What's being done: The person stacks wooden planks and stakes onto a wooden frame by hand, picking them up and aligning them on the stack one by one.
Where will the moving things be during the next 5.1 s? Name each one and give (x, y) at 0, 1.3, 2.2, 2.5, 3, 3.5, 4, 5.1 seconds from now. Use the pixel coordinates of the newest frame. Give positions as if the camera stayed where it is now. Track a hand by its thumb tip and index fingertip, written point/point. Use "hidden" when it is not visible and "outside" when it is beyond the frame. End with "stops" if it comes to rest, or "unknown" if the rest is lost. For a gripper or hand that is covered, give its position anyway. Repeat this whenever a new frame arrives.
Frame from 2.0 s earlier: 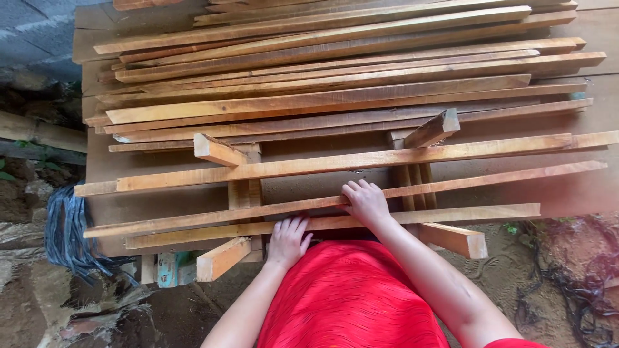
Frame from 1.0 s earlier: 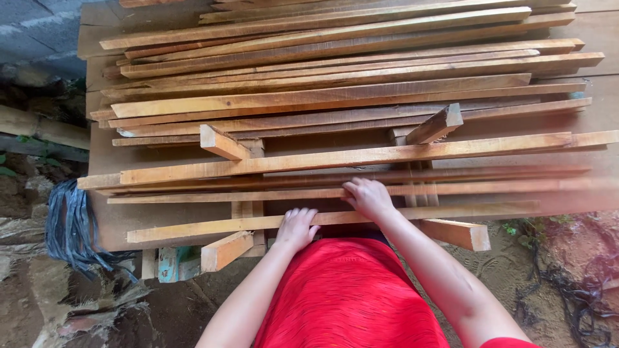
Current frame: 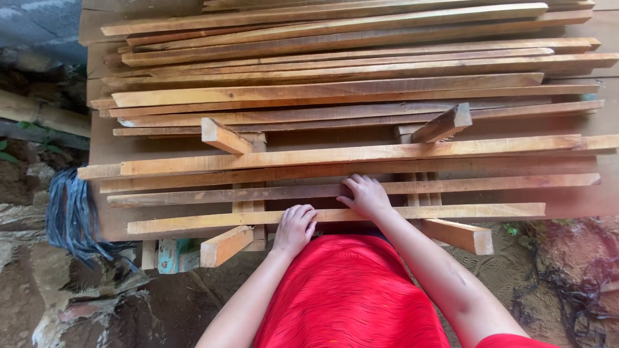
dark reddish-brown wooden plank: (352, 189) (352, 202) stops
light tan wooden plank: (344, 170) (344, 170) (344, 170) (344, 170) (340, 171) (345, 184) (344, 182) (348, 191)
left hand: (315, 221)/(314, 211) (304, 224)/(292, 194) (314, 226)/(297, 194) (314, 227)/(297, 195) (309, 196)/(290, 175) (313, 202)/(290, 179) (312, 223)/(309, 203) (313, 225)/(303, 196)
right hand: (339, 198)/(345, 182) (335, 208)/(347, 195) (330, 212)/(351, 204) (332, 210)/(347, 202) (338, 189)/(353, 169) (341, 191)/(352, 176) (341, 191)/(352, 181) (327, 199)/(337, 184)

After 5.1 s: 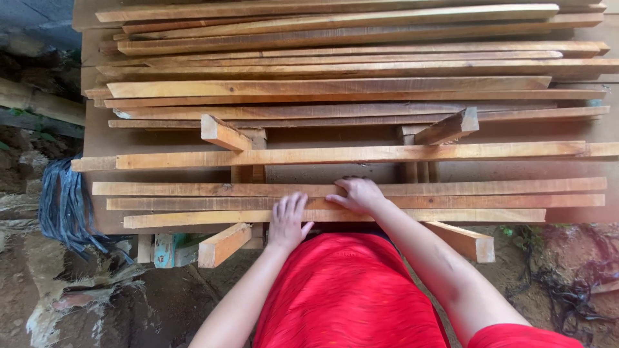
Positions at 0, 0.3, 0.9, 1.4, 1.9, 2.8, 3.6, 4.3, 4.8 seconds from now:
dark reddish-brown wooden plank: (354, 203) (354, 203) (354, 203) (354, 203) (345, 186) (350, 169) stops
light tan wooden plank: (348, 189) (345, 187) (346, 188) (344, 186) (335, 190) (349, 190) (343, 200) stops
left hand: (312, 222)/(302, 193) (311, 223)/(286, 178) (311, 223)/(286, 180) (313, 228)/(297, 193) (326, 222)/(311, 200) (323, 200)/(314, 178) (314, 219)/(297, 191) stops
right hand: (327, 197)/(336, 182) (321, 198)/(339, 185) (320, 199)/(340, 184) (321, 203)/(340, 186) (333, 201)/(340, 184) (332, 201)/(345, 189) (327, 205)/(346, 198) (332, 200)/(346, 191) (337, 194)/(346, 182)

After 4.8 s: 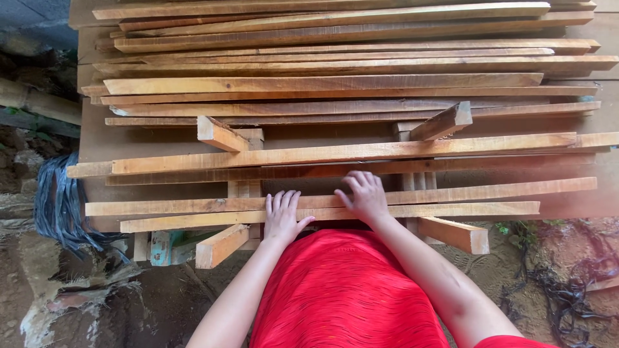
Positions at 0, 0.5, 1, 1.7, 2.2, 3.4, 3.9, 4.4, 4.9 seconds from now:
dark reddish-brown wooden plank: (350, 169) (347, 182) (348, 180) (349, 180) (351, 180) (352, 174) (349, 177) (351, 182) (348, 185)
left hand: (314, 218)/(295, 191) (314, 217)/(291, 185) (314, 217)/(293, 188) (313, 217)/(297, 190) (312, 218)/(300, 194) (320, 206)/(312, 189) (318, 212)/(311, 190) (312, 216)/(312, 204) (313, 216)/(313, 203)
right hand: (336, 194)/(345, 181) (334, 193)/(348, 171) (335, 189)/(348, 174) (333, 187)/(345, 174) (336, 190)/(348, 175) (336, 183)/(344, 167) (334, 183)/(344, 173) stops

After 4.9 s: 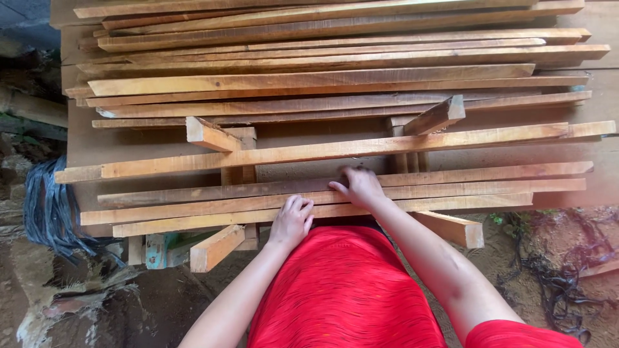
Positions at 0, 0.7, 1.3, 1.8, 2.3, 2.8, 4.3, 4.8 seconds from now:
pale yellow-orange wooden plank: (337, 149) (337, 149) (336, 146) (342, 169) (336, 168) stops
left hand: (312, 215)/(312, 202) (313, 216)/(311, 204) (318, 217)/(294, 174) (310, 219)/(298, 188) (309, 219)/(299, 188) (314, 220)/(295, 170) (310, 223)/(297, 176) (309, 222)/(296, 176)
right hand: (332, 185)/(341, 175) (323, 189)/(331, 178) (331, 156)/(335, 136) (328, 180)/(330, 162) (324, 177)/(332, 159) (317, 178)/(336, 166) (328, 174)/(336, 165) (328, 174)/(338, 164)

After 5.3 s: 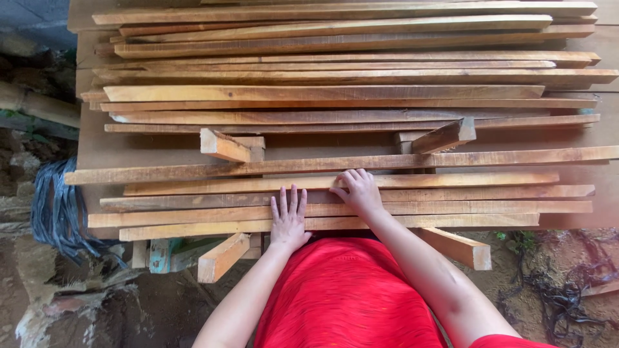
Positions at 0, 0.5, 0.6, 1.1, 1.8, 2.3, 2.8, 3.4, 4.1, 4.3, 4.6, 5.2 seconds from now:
long brown rough-sawn plank: (344, 162) (344, 162) (344, 162) (342, 161) (334, 227) (346, 221) (350, 219) (343, 218) (336, 217) (332, 217) (336, 217) (335, 221)
left hand: (312, 234)/(302, 188) (312, 234)/(303, 188) (314, 234)/(303, 188) (300, 173)/(285, 147) (293, 236)/(285, 216) (287, 229)/(281, 213) (303, 222)/(297, 201) (313, 226)/(307, 211) (311, 224)/(306, 207) (317, 227)/(309, 210) (311, 225)/(306, 212) (301, 170)/(292, 153)
right hand: (331, 187)/(340, 178) (330, 191)/(337, 176) (330, 191)/(338, 176) (351, 167)/(360, 147) (361, 232)/(368, 213) (352, 226)/(355, 209) (357, 224)/(359, 207) (349, 226)/(353, 209) (338, 224)/(353, 206) (339, 223)/(348, 208) (337, 225)/(344, 209) (353, 168)/(358, 152)

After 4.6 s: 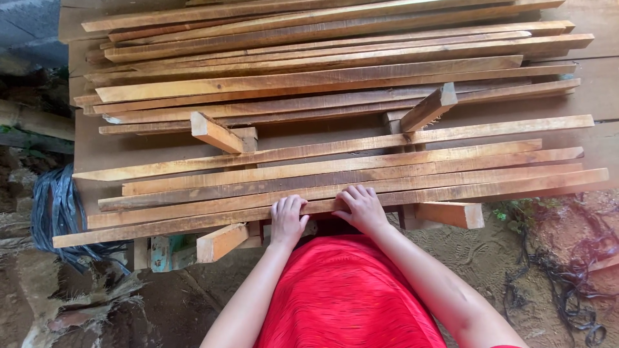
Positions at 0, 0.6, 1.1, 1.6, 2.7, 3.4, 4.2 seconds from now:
pale pointed wooden stake: (336, 146) (328, 151) (324, 188) (336, 194) (336, 196) (330, 197) (330, 196)
left hand: (309, 216)/(303, 203) (296, 163)/(286, 147) (288, 207)/(280, 190) (298, 214)/(279, 190) (303, 215)/(285, 193) (304, 219)/(292, 193) (303, 222)/(291, 193)
right hand: (334, 214)/(340, 198) (347, 158)/(350, 142) (344, 199)/(347, 181) (342, 202)/(347, 186) (337, 204)/(344, 186) (336, 205)/(340, 193) (321, 193)/(331, 164)

